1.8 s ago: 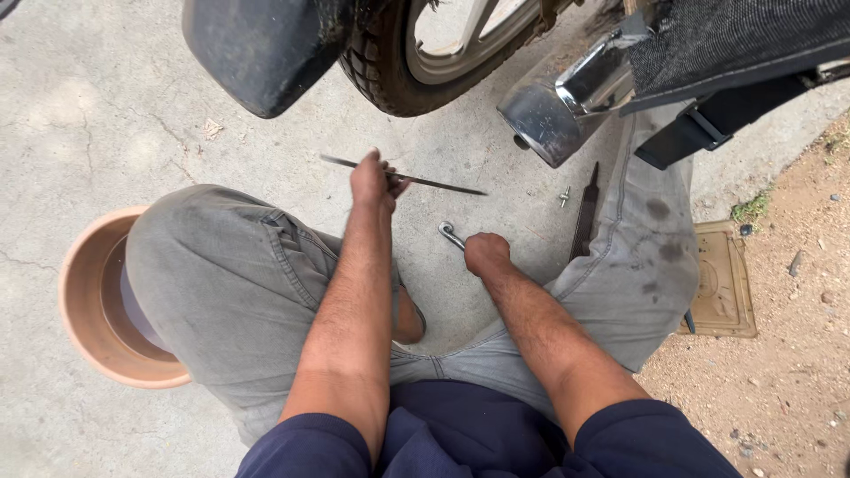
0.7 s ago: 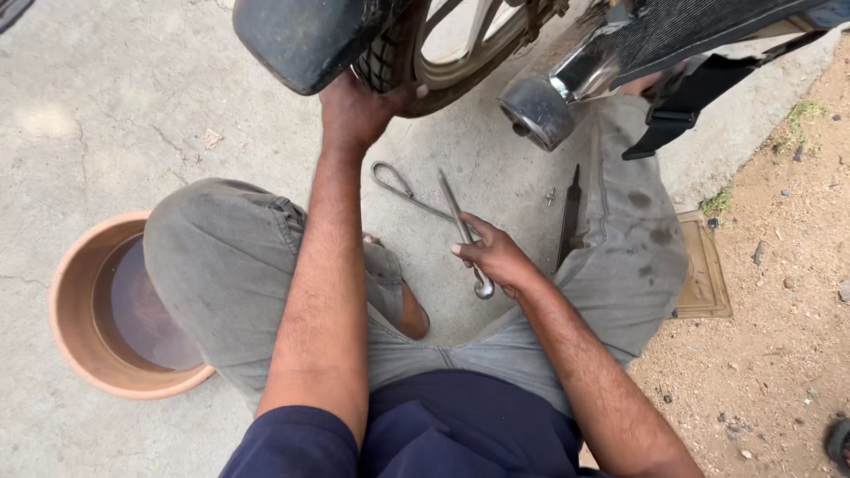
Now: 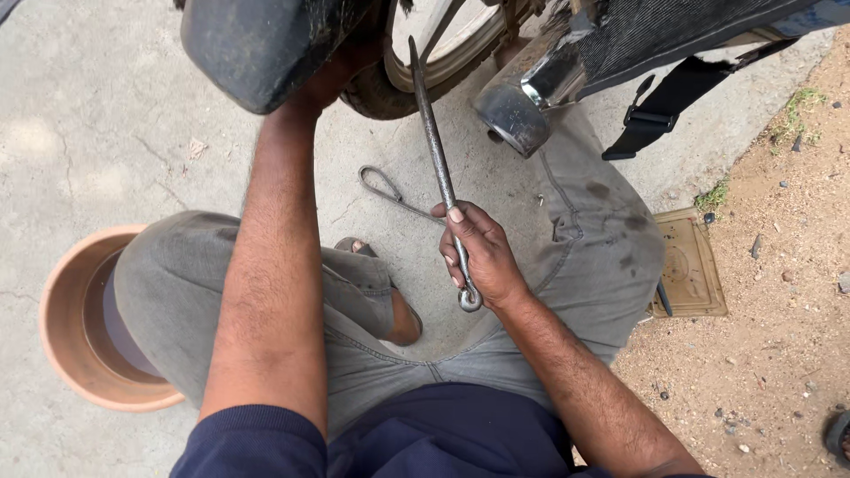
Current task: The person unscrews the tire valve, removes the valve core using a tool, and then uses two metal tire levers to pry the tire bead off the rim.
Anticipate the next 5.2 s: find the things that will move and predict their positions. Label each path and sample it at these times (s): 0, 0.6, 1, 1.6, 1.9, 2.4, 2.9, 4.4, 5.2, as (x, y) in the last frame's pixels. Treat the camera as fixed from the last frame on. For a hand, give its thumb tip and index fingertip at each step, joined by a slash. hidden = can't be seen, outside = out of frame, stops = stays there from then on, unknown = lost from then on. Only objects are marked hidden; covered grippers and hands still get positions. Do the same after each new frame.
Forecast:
thick steel tire lever with hooked end: (442, 175) (425, 181) (414, 176) (422, 163) (432, 162) (286, 142) (258, 133) (314, 156) (442, 196)
motorcycle rear wheel with tire: (428, 53) (429, 41) (419, 31) (428, 24) (421, 29) (410, 16) (409, 7) (425, 13) (469, 24)
left hand: (386, 51)/(366, 1) (377, 43)/(358, 1) (362, 20)/outside (391, 71)/(341, 7) (385, 59)/(347, 16) (257, 202)/(199, 172) (254, 164)/(213, 184) (314, 195)/(291, 208) (383, 41)/(319, 15)
right hand: (452, 212)/(434, 215) (437, 198)/(410, 196) (428, 195)/(402, 194) (422, 197)/(422, 166) (420, 178)/(420, 140) (284, 120)/(281, 134) (366, 76)/(388, 18) (387, 84)/(407, 60) (435, 240)/(442, 266)

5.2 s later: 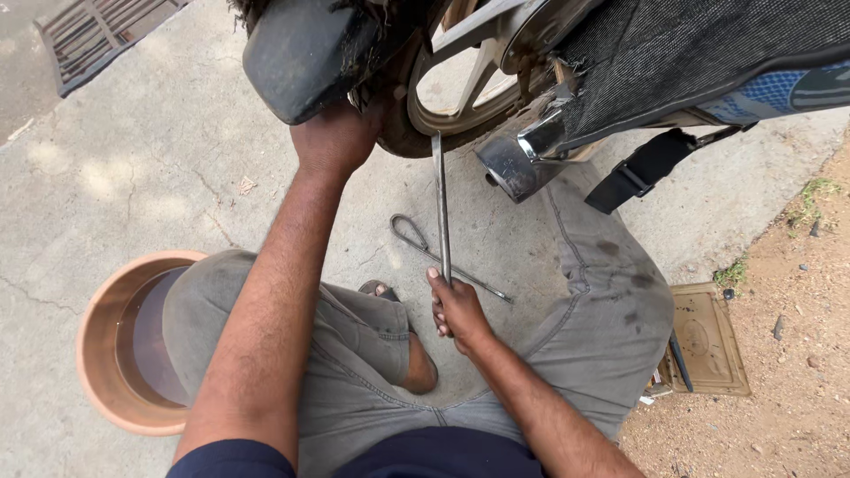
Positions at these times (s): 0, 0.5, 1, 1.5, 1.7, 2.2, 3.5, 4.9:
thick steel tire lever with hooked end: (444, 228) (440, 204) (435, 209) (420, 202) (460, 252) (455, 225) (446, 235) (447, 263)
motorcycle rear wheel with tire: (465, 82) (444, 71) (436, 68) (435, 76) (428, 86) (431, 83) (420, 71) (418, 76)
left hand: (401, 90)/(353, 66) (413, 117)/(365, 61) (411, 116)/(373, 70) (408, 103)/(373, 56) (407, 96)/(378, 59) (408, 135)/(358, 71) (428, 58)/(416, 26) (402, 132)/(375, 78)
right hand: (433, 268)/(437, 293) (440, 257)/(428, 278) (434, 250)/(431, 275) (410, 239)/(406, 263) (467, 284)/(455, 307) (452, 269)/(450, 276) (454, 275)/(448, 282) (451, 281)/(448, 292)

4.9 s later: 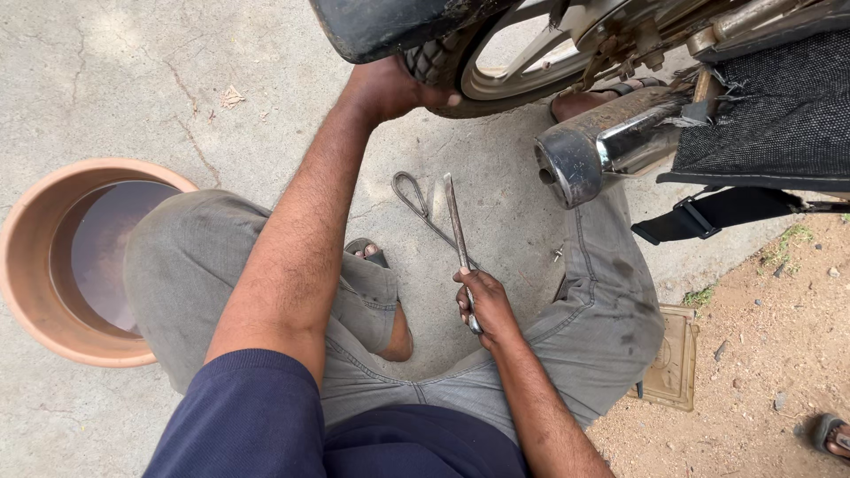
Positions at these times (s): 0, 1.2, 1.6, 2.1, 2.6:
thick steel tire lever with hooked end: (461, 252) (472, 229) (460, 241) (474, 232) (487, 210)
motorcycle rear wheel with tire: (511, 53) (537, 65) (532, 61) (528, 55) (523, 62)
left hand: (457, 107)/(439, 36) (469, 93)/(448, 17) (476, 58)/(457, 12) (484, 64)/(463, 11) (477, 64)/(457, 13)
right hand: (462, 272)/(455, 282) (465, 275)/(465, 272) (459, 269)/(458, 279) (468, 264)/(463, 277) (492, 254)/(467, 267)

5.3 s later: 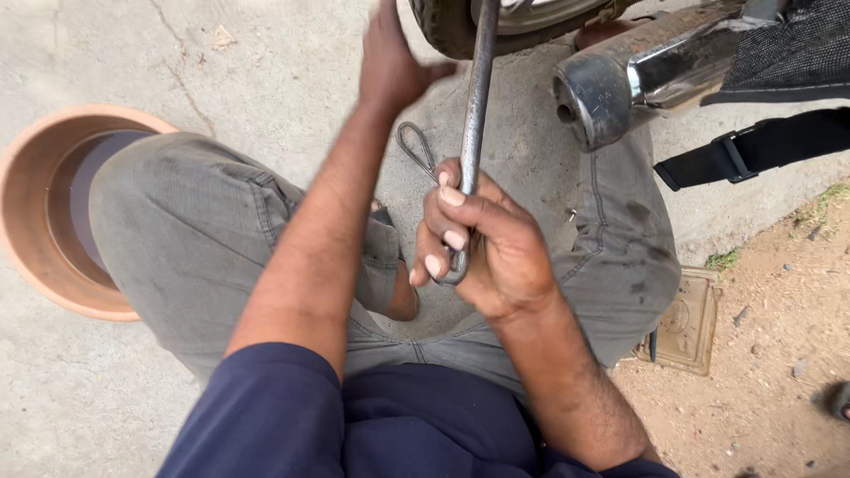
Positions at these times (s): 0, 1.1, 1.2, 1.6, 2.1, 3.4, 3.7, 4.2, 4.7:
thick steel tire lever with hooked end: (475, 119) (503, 104) (499, 100) (447, 95) (452, 57) (481, 185) (513, 179) (469, 182) (480, 185)
thin tire lever with loop handle: hidden (480, 152) (463, 144) (337, 93) (341, 19) (351, 51) (349, 32) (347, 4) (321, 63)
right hand: (457, 185)/(447, 183) (481, 204)/(455, 194) (483, 210)/(458, 202) (407, 200)/(406, 192) (408, 121)/(413, 117) (500, 241)/(507, 217) (539, 228)/(544, 212) (489, 249)/(480, 242) (486, 252)/(457, 253)

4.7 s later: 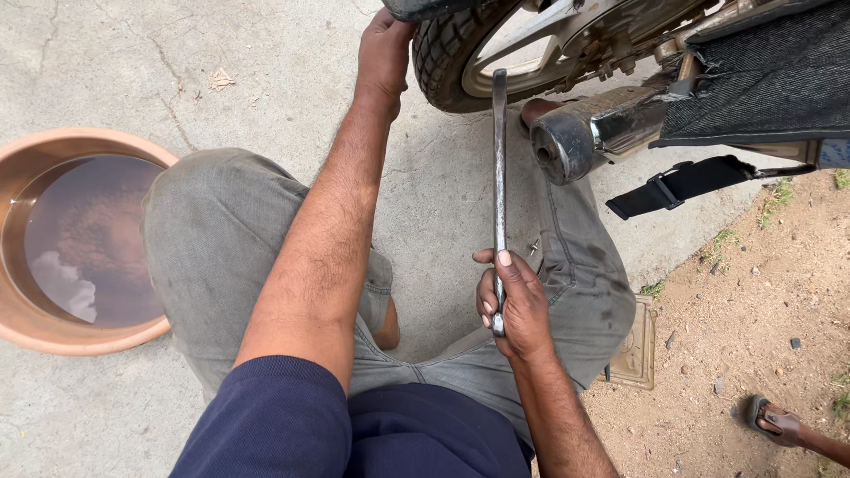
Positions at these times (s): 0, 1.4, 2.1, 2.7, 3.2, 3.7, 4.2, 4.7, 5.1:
thick steel tire lever with hooked end: (501, 199) (362, 52) (347, 68) (340, 71) (351, 73) (521, 152) (523, 159) (503, 126) (525, 124)
thin tire lever with loop handle: (400, 88) hidden (461, 84) (403, 201) (468, 103) (471, 170) (470, 176) (462, 159) (470, 155)
left hand: (418, 7)/(420, 8) (434, 71)/(419, 62) (449, 148)/(441, 131) (431, 105)/(422, 87) (434, 135)/(423, 114) (484, 208)/(484, 196) (485, 203)/(488, 195) (475, 188)/(478, 191) (479, 193)/(483, 183)
right hand: (506, 254)/(477, 258) (330, 27)/(305, 46) (364, 43)/(322, 51) (357, 43)/(319, 49) (369, 45)/(331, 53) (536, 207)/(504, 196) (529, 190)/(500, 185) (501, 156)/(478, 151) (533, 185)/(519, 177)

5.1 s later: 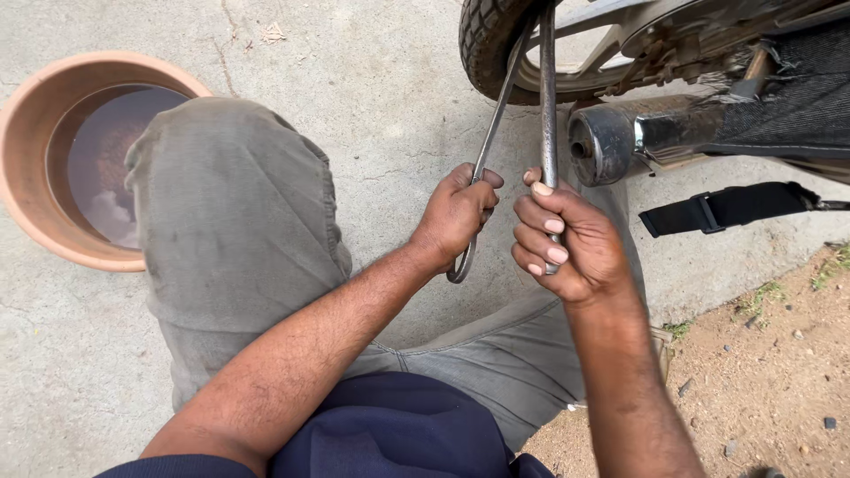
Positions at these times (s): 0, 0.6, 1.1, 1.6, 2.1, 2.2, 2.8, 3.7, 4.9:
thick steel tire lever with hooked end: (549, 119) (571, 119) (543, 125) (633, 130) (633, 160) (630, 162) (631, 183) hidden (613, 175)
thin tire lever with loop handle: (486, 149) (522, 148) (511, 149) (553, 154) (531, 162) (524, 164) (535, 171) (517, 163) (517, 170)
left hand: (488, 192)/(496, 183) (540, 183)/(543, 186) (535, 183)/(540, 192) (583, 187)/(573, 176) (545, 191)/(550, 181) (540, 192)/(544, 182) (545, 188)/(545, 173) (527, 179)/(533, 169) (548, 214)/(538, 210)
right hand: (546, 190)/(531, 179) (574, 206)/(567, 201) (537, 205)/(520, 195) (628, 192)/(669, 153) (632, 196)/(652, 182) (631, 197)/(653, 182) (625, 207)/(637, 218) unknown

